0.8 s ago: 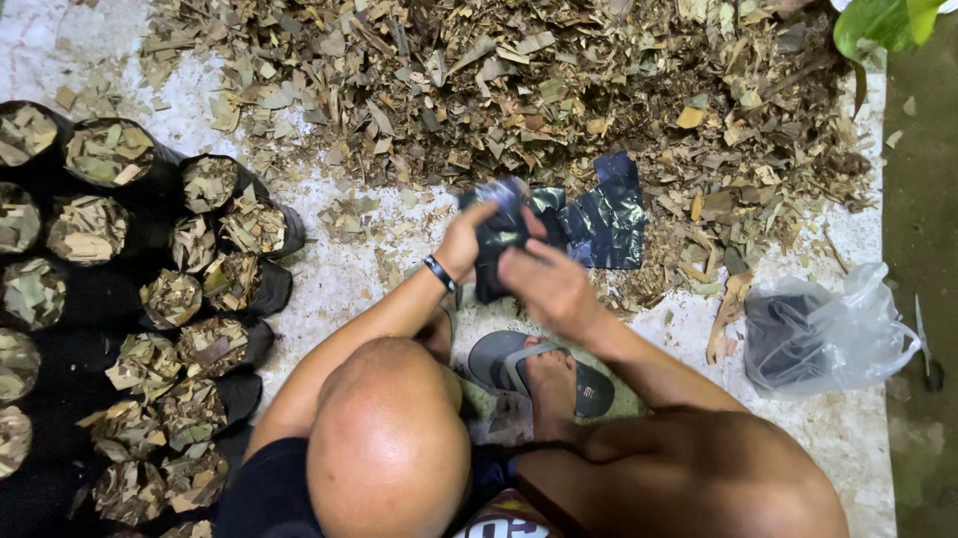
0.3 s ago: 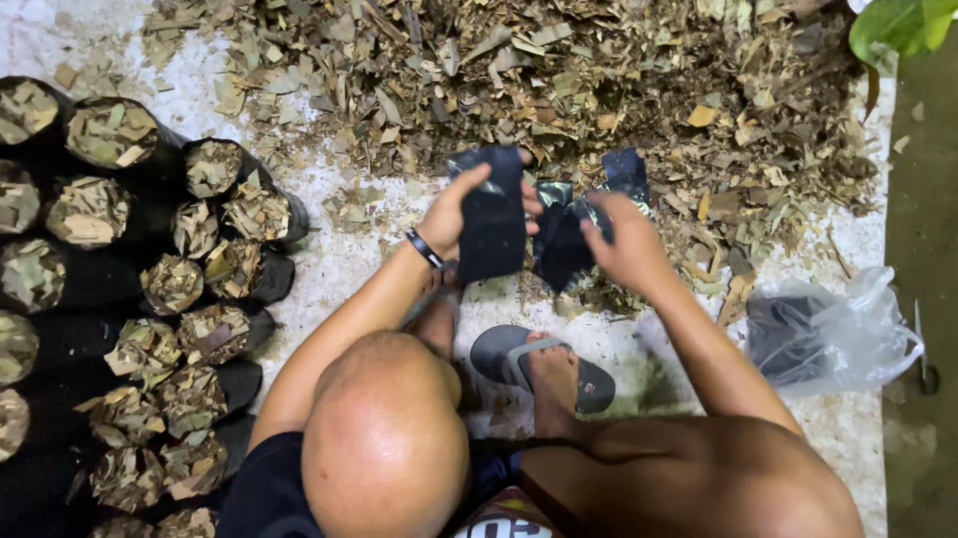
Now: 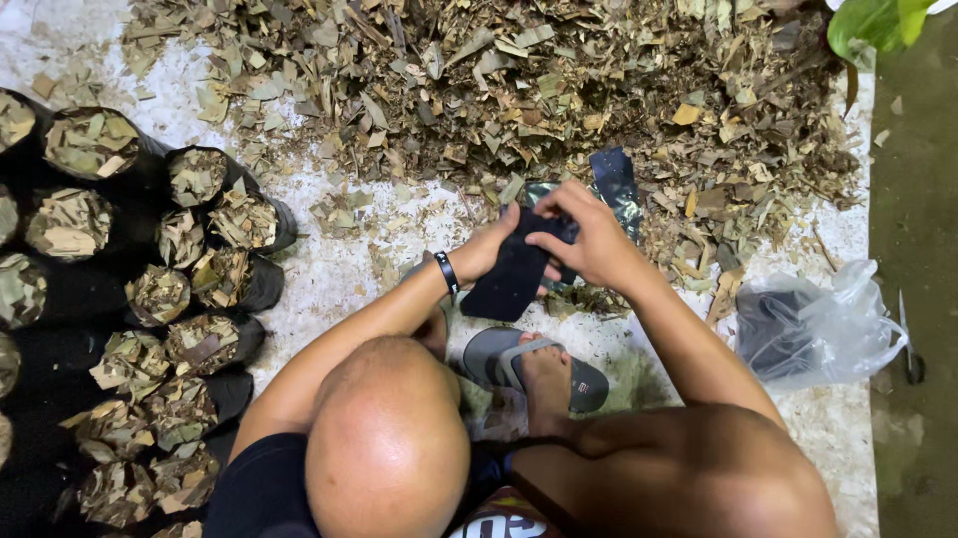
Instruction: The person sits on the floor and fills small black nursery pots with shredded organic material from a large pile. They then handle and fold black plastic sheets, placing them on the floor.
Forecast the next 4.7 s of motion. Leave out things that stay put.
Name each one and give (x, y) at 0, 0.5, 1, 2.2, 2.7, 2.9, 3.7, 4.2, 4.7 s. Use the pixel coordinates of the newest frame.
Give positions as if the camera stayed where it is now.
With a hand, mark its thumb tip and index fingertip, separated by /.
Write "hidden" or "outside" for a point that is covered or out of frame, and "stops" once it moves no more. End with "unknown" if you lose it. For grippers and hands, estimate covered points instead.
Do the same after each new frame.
black plastic sheet: (512, 269) (504, 262) (504, 261) (371, 273) stops
black plastic sheet: hidden hidden hidden (576, 235) (569, 255) (516, 261) (416, 244) (429, 232) (427, 234)
bunch of black plastic sheets: (551, 209) (551, 209) (551, 209) (551, 209) (551, 209) (551, 209) (551, 209) (571, 221) (570, 218)
left hand: (508, 202)/(560, 232) (492, 196)/(549, 222) (504, 208)/(551, 217) (393, 268)/(384, 251) (508, 290)/(513, 238) (516, 264)/(515, 242) (410, 255)/(408, 227) (420, 245)/(416, 214) (428, 246)/(423, 217)
right hand: (529, 240)/(539, 211) (535, 246)/(535, 229) (530, 259)/(525, 243) (596, 223)/(598, 224) (565, 255)/(558, 253) (557, 249)/(563, 211) (583, 237)/(576, 205) (574, 221)/(574, 186) (569, 231)/(571, 176)

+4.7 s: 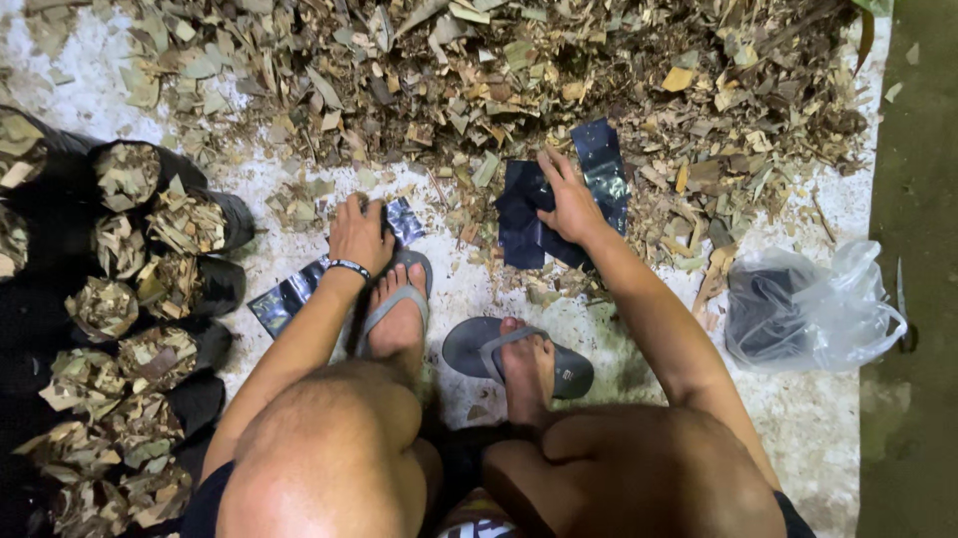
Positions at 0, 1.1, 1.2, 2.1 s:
bunch of black plastic sheets: (534, 214) (490, 249) (477, 247) (346, 303)
glossy black plastic sheet: (602, 172) (602, 172) (602, 172) (607, 193)
left hand: (387, 238)/(380, 206) (499, 276)/(487, 205) (484, 267)/(470, 213) (367, 248)/(353, 231)
right hand: (540, 218)/(540, 157) (499, 244)/(502, 223) (481, 240)/(491, 217) (606, 199)/(615, 196)

